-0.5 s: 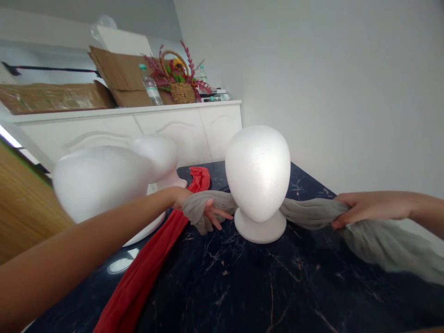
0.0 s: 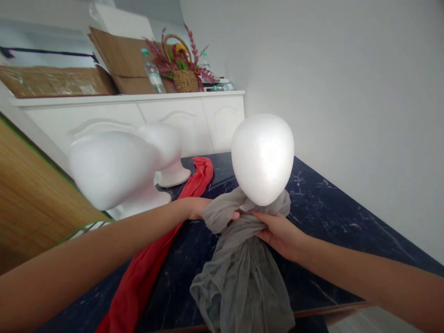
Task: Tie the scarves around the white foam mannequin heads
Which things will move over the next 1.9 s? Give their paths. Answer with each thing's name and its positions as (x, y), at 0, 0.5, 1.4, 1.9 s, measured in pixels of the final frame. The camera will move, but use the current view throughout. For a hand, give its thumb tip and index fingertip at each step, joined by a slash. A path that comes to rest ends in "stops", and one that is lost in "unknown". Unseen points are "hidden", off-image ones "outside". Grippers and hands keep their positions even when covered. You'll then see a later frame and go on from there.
gray scarf: (243, 245) (242, 257) (242, 221) (240, 253)
left hand: (239, 221)/(246, 220) (247, 233)/(239, 227) (214, 221)/(218, 219) (242, 257)/(250, 258)
right hand: (250, 212)/(246, 210) (236, 222)/(238, 215) (284, 215)/(284, 213) (278, 258)/(283, 267)

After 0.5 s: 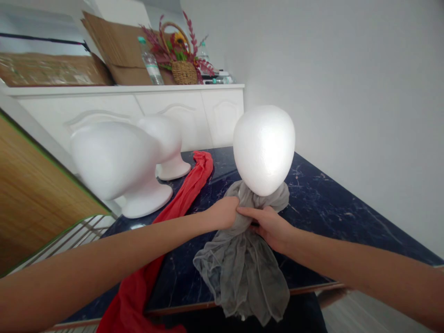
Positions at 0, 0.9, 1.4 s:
gray scarf: (244, 242) (243, 210) (243, 237)
left hand: (248, 222)/(240, 216) (217, 210)/(220, 209) (245, 239)/(252, 241)
right hand: (238, 210)/(240, 204) (284, 205)/(283, 203) (278, 242)/(282, 251)

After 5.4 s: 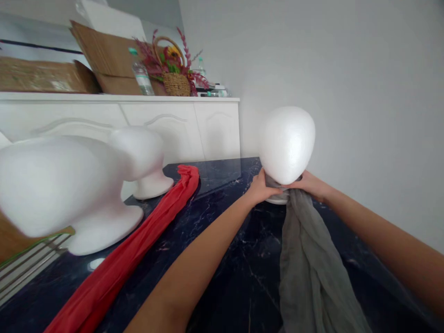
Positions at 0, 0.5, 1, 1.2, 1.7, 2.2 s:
gray scarf: (305, 236) (297, 204) (303, 191) (306, 186) (295, 178) (282, 168)
white foam mannequin head: (287, 151) (272, 143) stops
right hand: (280, 186)/(281, 167) (273, 165)/(272, 154) unknown

